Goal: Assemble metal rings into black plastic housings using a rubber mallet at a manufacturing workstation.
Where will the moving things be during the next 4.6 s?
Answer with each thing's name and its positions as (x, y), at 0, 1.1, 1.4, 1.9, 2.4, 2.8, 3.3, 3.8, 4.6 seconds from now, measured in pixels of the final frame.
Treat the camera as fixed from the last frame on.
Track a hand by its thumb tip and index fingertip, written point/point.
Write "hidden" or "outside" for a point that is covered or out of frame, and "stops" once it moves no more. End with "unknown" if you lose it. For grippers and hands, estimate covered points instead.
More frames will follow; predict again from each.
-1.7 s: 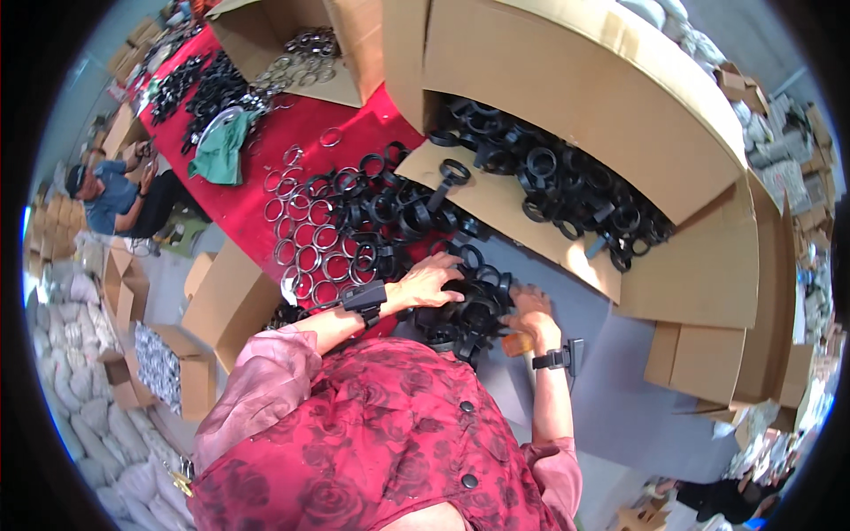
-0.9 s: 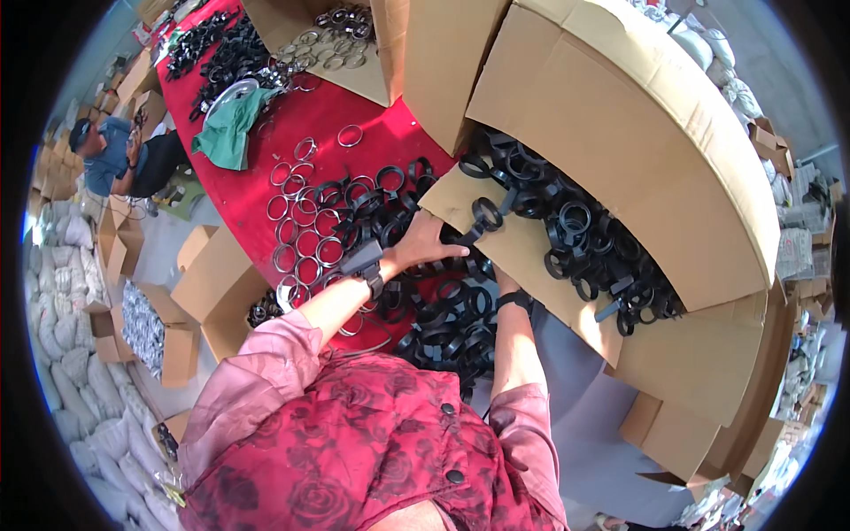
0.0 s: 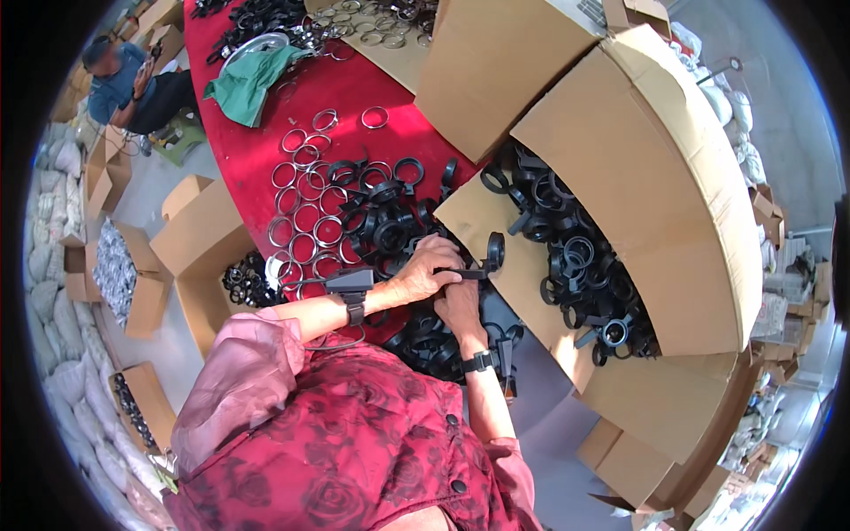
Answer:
cardboard box flap: (515, 279) (542, 266) (543, 269) (513, 276) (507, 276) (507, 276) (511, 281) (509, 291) (514, 304)
pile of black plastic housings: (436, 339) (465, 326) (447, 315) (430, 313) (424, 308) (415, 306) (414, 310) (433, 323) (433, 323)
left hand: (456, 282)/(457, 271) (517, 242)/(522, 229) (482, 225)/(481, 218) (462, 223)/(473, 214) (426, 244)/(447, 247) (409, 244)/(424, 243) (402, 237)/(428, 229) (461, 281)/(470, 258) (456, 276)/(471, 258)
right hand: (436, 287)/(445, 258) (523, 243)/(514, 239) (524, 246)/(515, 240) (464, 294)/(483, 270) (452, 296)/(465, 270) (446, 327)/(452, 304) (449, 286)/(471, 268) (503, 331)/(517, 326) (516, 334)/(528, 327)

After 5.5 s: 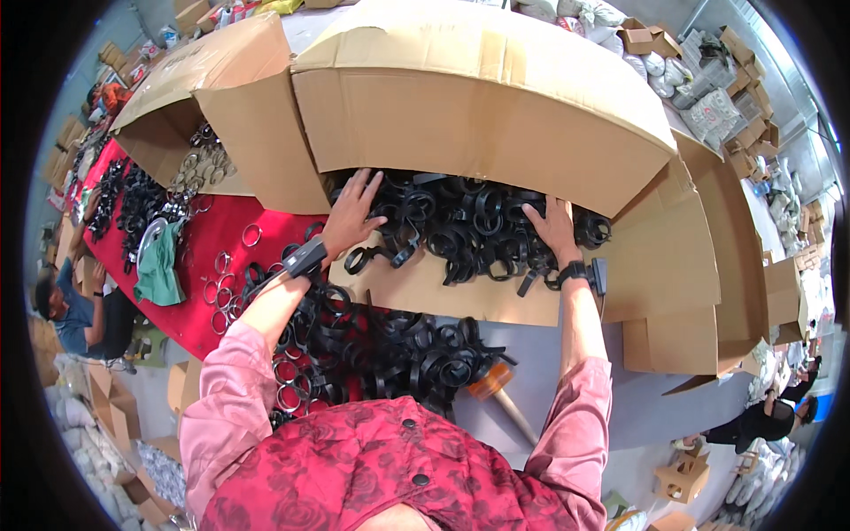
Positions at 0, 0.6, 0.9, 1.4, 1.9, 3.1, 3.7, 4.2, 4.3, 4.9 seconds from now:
large heap of black plastic housings: (465, 223) (463, 244) (460, 247) (446, 249) (445, 244) (458, 324) stops
left hand: (381, 218)/(376, 173) (419, 227)/(419, 203) (398, 261)/(411, 234) (353, 290)/(363, 278) (325, 303)/(329, 291) (304, 347)/(308, 338) (296, 420)/(283, 405) (307, 424)/(290, 400) (307, 424)/(290, 398) (339, 450)/(339, 445)
right hand: (525, 205)/(552, 178) (497, 230)/(515, 206) (484, 276)/(501, 249) (568, 237)/(593, 221) (522, 287)/(532, 257) (424, 433)/(442, 406) (468, 457)/(456, 441) (476, 454)/(464, 449) (476, 451)/(463, 445) (469, 442)/(456, 428)

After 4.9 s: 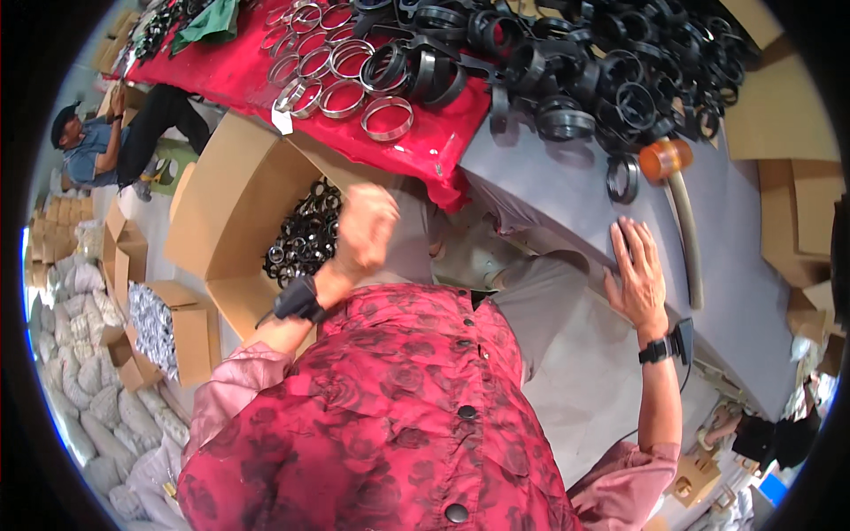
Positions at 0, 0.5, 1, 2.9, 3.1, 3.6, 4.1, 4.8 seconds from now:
pile of black plastic housings: (564, 82) (564, 82) (564, 82) (564, 82) (564, 82) (564, 82) (564, 82) (533, 69)
black plastic ring housing: (622, 179) (622, 179) (622, 179) (622, 179) (591, 214) (559, 209) (567, 154) hidden
left hand: (396, 223)/(399, 213) (432, 300)/(434, 284) (438, 302)/(439, 286) (443, 295)/(458, 274) (467, 274)/(486, 252) (516, 200)/(526, 178) (544, 152)/(547, 145) (470, 110)/(451, 39)
right hand: (615, 274)/(617, 226) (585, 277)/(608, 235) (568, 291)/(593, 242) (575, 248)/(610, 224) (580, 230)/(594, 222) (540, 223)/(562, 208) (549, 152)/(566, 151) (493, 168)/(508, 114)

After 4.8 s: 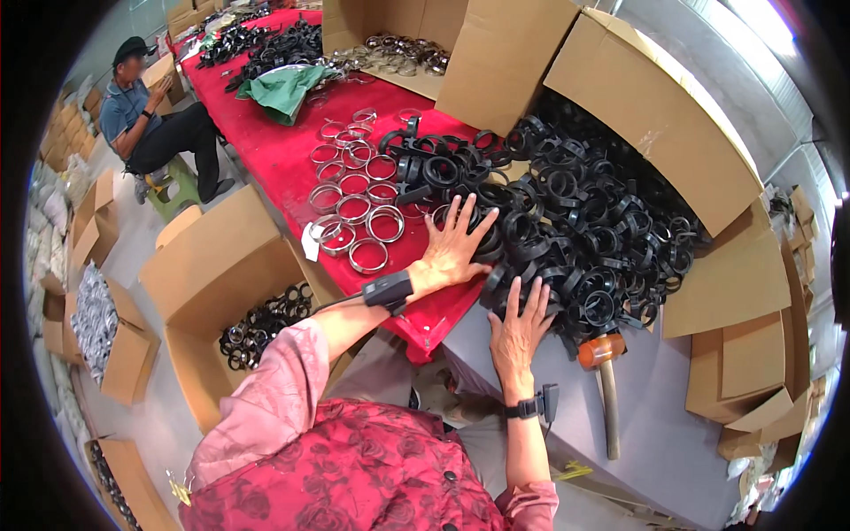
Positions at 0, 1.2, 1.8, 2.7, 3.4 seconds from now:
silver metal ring: hidden hidden hidden (392, 221) (492, 343)
silver metal ring: hidden hidden hidden (385, 225) (478, 346)
silver metal ring: hidden hidden hidden (401, 210) (516, 316)
silver metal ring: hidden hidden hidden (417, 225) (481, 298)
left hand: (485, 269)/(492, 210) (415, 252)/(399, 216) (363, 226)/(355, 209) (392, 232)/(388, 223) (482, 327)/(493, 325)
right hand: (491, 318)/(518, 280) (507, 330)/(532, 299) (513, 328)/(532, 300) (512, 327)/(525, 305) (529, 342)/(551, 324)

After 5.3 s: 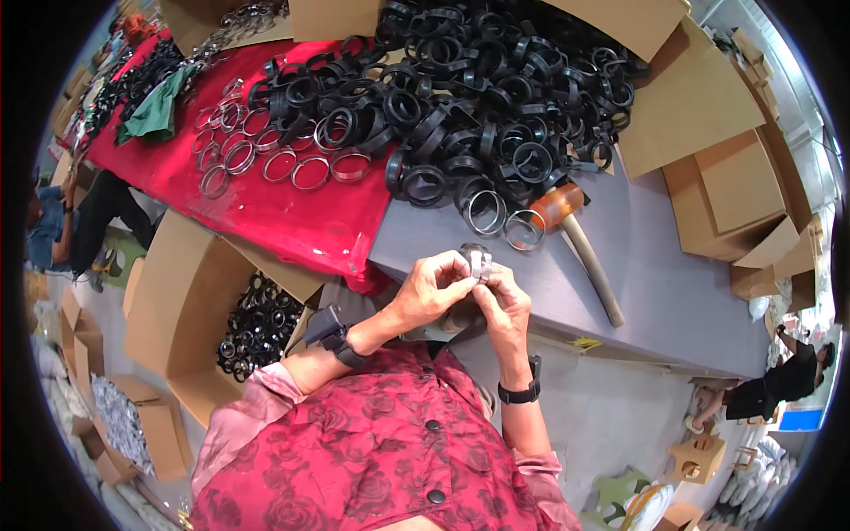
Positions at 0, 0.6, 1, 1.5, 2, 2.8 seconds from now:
silver metal ring: (478, 263) (555, 272) stops
silver metal ring: (471, 263) (425, 259) (441, 275) (504, 264) (501, 269) (492, 258)
black plastic ring housing: (425, 185) (425, 185) (425, 185) (425, 185) (432, 185) (468, 154)
left hand: (473, 280)/(468, 281) (396, 250)/(406, 250) (430, 295)/(428, 288) (426, 254)/(428, 237) (467, 196)/(458, 187) (441, 155)/(471, 130)
right hand: (475, 290)/(474, 284) (546, 284)/(551, 274) (445, 284)/(457, 251) (479, 281)/(513, 248) (481, 281)/(515, 250) (472, 270)/(504, 243)

